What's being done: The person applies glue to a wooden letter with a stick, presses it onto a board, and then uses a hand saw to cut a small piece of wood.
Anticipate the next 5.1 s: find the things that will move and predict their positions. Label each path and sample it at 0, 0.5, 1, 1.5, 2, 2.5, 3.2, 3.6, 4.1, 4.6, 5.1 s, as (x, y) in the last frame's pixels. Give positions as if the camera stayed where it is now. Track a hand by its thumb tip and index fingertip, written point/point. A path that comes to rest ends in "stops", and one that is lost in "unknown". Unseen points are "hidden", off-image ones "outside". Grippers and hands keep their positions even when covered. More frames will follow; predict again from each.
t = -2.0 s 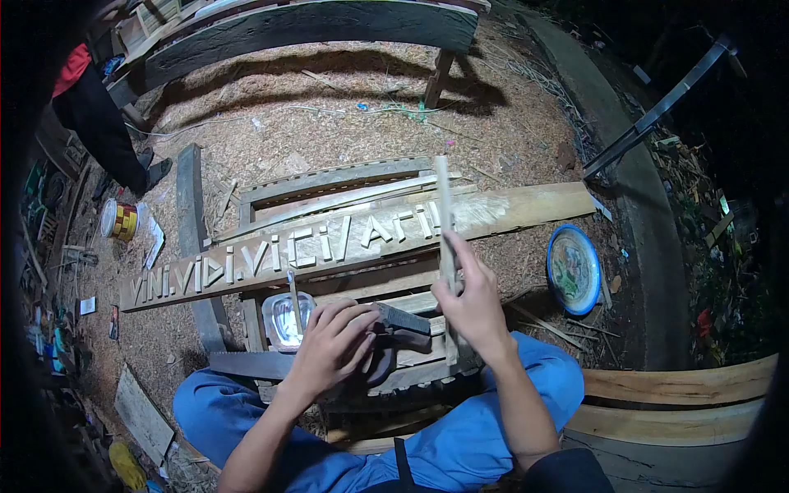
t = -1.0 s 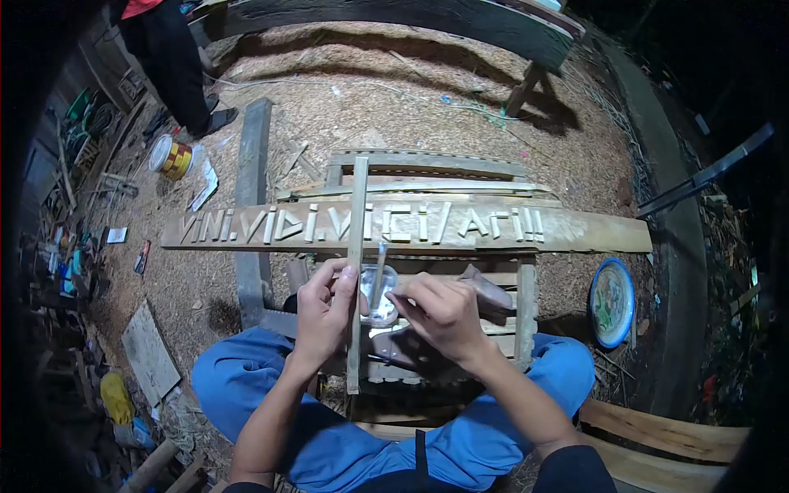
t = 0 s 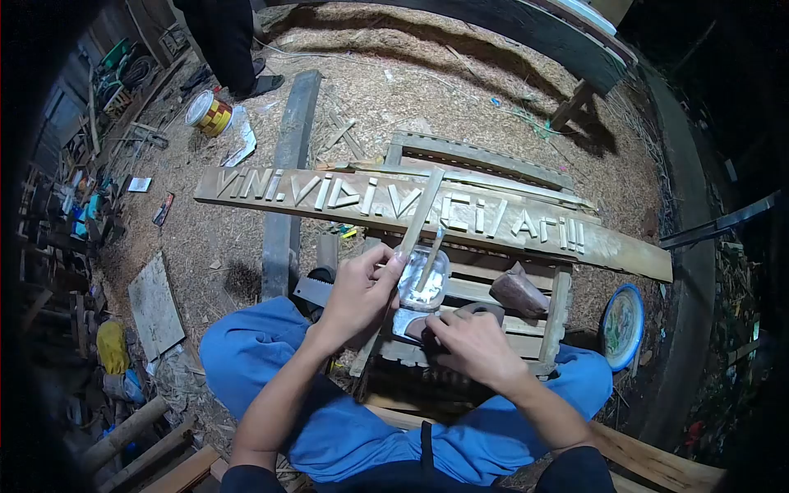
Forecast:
thin wooden strip: (399, 265) (410, 265) (405, 273) (419, 268) (460, 260) (462, 270) (461, 291) (489, 327) (523, 340) (515, 344) (517, 349)
hand saw with brown handle: (401, 323) (407, 321) (415, 295) (472, 211) (492, 210) (508, 215) (526, 251) (558, 295) (580, 346) (572, 351) (572, 346)
left hand: (401, 254)/(400, 269) (413, 257)/(410, 272) (406, 271)/(406, 290) (430, 258)/(427, 257) (468, 255)/(467, 269) (473, 264)/(459, 273) (485, 286)/(470, 286) (526, 324)/(507, 321) (556, 334)/(552, 323) (551, 335)/(567, 321) (554, 337)/(569, 325)
right hand: (441, 352)/(436, 321) (459, 358)/(453, 323) (471, 323)/(473, 291) (519, 288)/(531, 261) (522, 286)/(537, 255) (518, 299)/(535, 280) (521, 323)/(547, 299) (549, 368)/(571, 354) (565, 404)/(584, 397) (564, 402)/(584, 391) (565, 399)/(582, 384)

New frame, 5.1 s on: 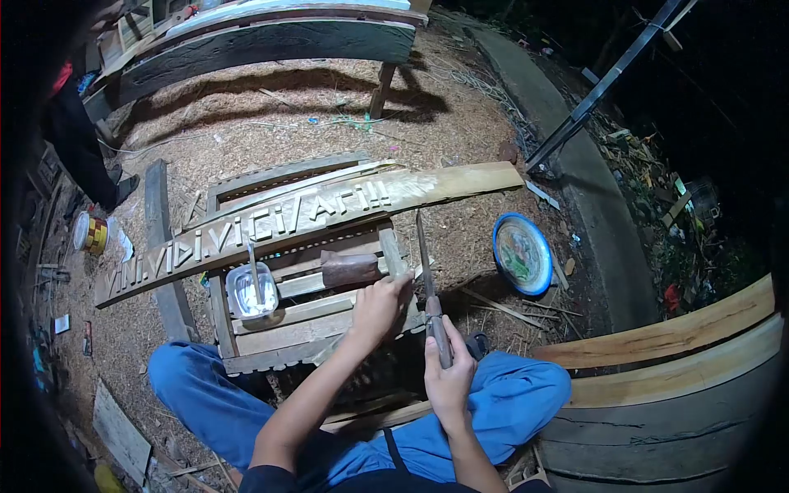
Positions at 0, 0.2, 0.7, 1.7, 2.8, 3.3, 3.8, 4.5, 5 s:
thin wooden strip: (372, 316) (373, 314) (376, 311) (379, 322) (380, 321) (384, 324) (389, 317) stops
hand saw with brown handle: (429, 288) (429, 288) (436, 290) (439, 282) (441, 282) stops
left hand: (403, 289)/(412, 271) (405, 288)/(412, 271) (408, 285)/(411, 272) (419, 290)/(416, 282) (418, 294)/(420, 278) stops
right hand: (430, 336)/(446, 315) (427, 337)/(443, 315) (433, 338)/(447, 318) (435, 323)/(441, 305) (445, 329)/(456, 304) (449, 327)/(457, 306) (448, 331)/(457, 308) stops

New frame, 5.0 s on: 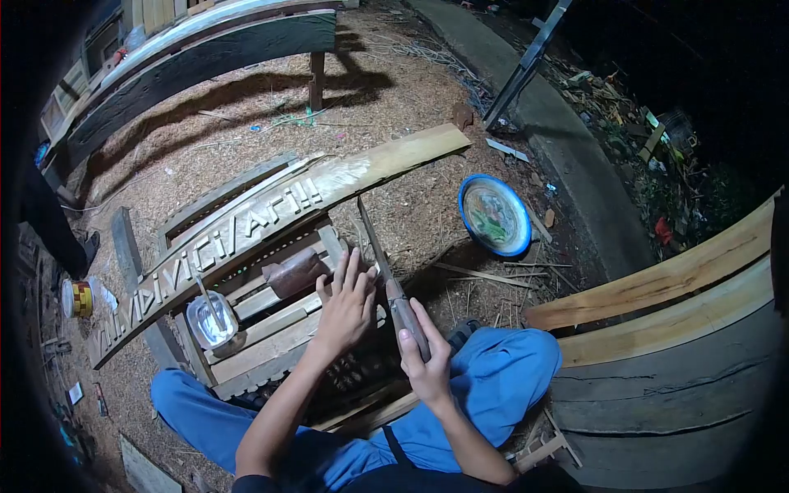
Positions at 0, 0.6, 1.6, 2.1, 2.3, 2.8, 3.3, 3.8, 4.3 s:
hand saw with brown handle: (388, 276) (379, 269) (378, 263) (377, 269) (379, 272) (372, 279) (377, 306) (374, 280) (373, 282)
right hand: (403, 328)/(410, 302) (382, 327)/(397, 301) (374, 317)/(397, 293) (378, 318)/(397, 296) (385, 322)/(402, 300) (378, 331)/(396, 305) (377, 357)/(396, 329) (375, 337)/(396, 311) (375, 331)/(392, 305)

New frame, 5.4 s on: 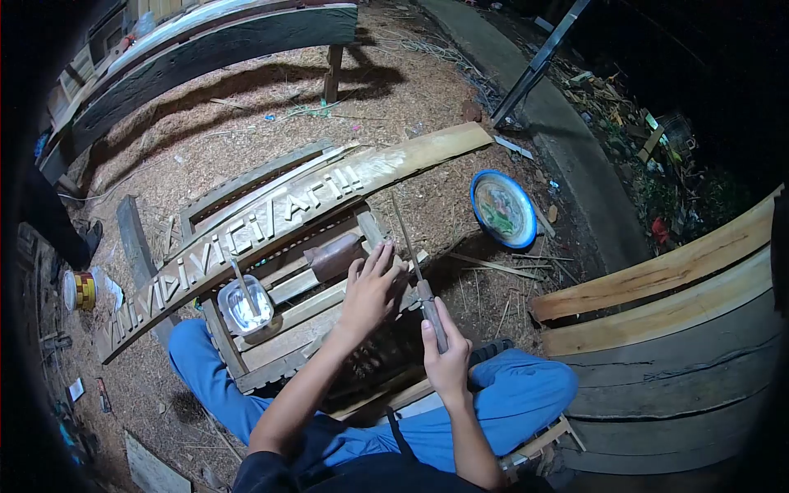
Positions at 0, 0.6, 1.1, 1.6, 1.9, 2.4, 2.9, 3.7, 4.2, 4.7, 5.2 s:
thin wooden strip: (360, 296) (349, 285) (354, 280) (353, 283) (353, 287) (350, 286) (348, 285) (350, 287) (346, 286) (340, 284) (337, 296)
hand saw with brown handle: (419, 274) (420, 279) (418, 274) (416, 281) (414, 284) (413, 282) (411, 281) (414, 290) stops
left hand: (395, 285)/(404, 261) (397, 284)/(406, 261) (409, 272)/(409, 262) (408, 270)/(406, 261) (397, 277)/(399, 263) (388, 287)/(394, 263) (395, 273)/(393, 260) (402, 269)/(393, 262) (401, 266)/(393, 260) (396, 269)/(397, 257) (390, 277)/(393, 260)
right hand: (426, 321)/(438, 297) (420, 328)/(436, 302) (417, 321)/(433, 298) (416, 330)/(432, 306) (419, 331)/(432, 307) (419, 331)/(430, 307) (418, 330)/(430, 306) (422, 336)/(433, 313) (426, 338)/(438, 313) (427, 335)/(438, 311) (426, 343)/(436, 317)

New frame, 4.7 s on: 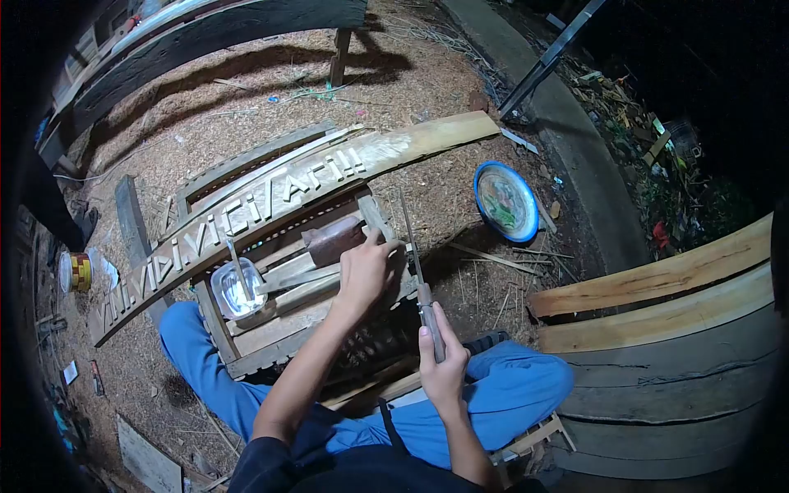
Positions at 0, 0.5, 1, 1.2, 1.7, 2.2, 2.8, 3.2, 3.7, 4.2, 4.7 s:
left hand: (396, 257)/(398, 244) (389, 265)/(394, 247) (388, 268)/(397, 246) (388, 268)/(397, 248) (386, 270)/(398, 245) (386, 277)/(403, 245) (386, 282)/(399, 255) (389, 278)/(399, 250) stops

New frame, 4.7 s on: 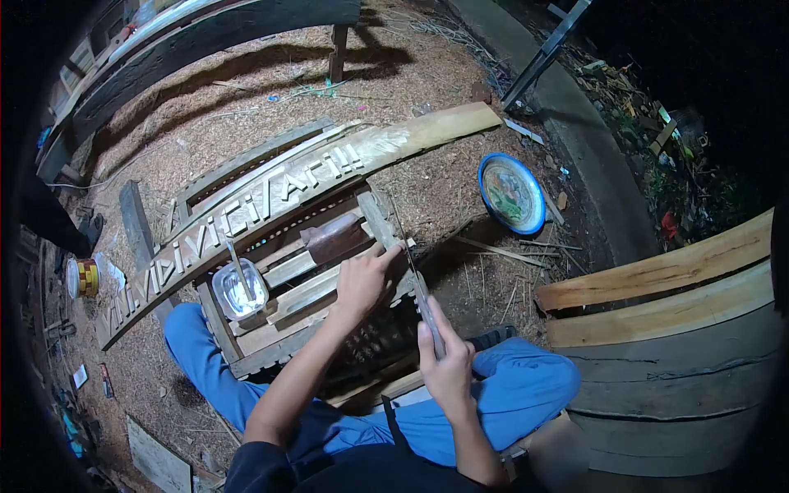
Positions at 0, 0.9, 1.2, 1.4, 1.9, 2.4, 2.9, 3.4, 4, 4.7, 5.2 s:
left hand: (387, 270)/(396, 248) (386, 269)/(398, 238) (386, 273)/(395, 244) (386, 274)/(398, 238) (386, 274)/(399, 241) (390, 262)/(397, 238) (394, 268)/(394, 240) stops
right hand: (421, 321)/(432, 292) (427, 313)/(436, 286) (419, 304)/(425, 279) (433, 330)/(439, 303) (422, 302)/(426, 277) (424, 305)/(430, 281) (429, 320)/(435, 294) (428, 309)/(434, 283) (430, 323)/(437, 295) (426, 305)/(431, 279) (437, 324)/(443, 298)

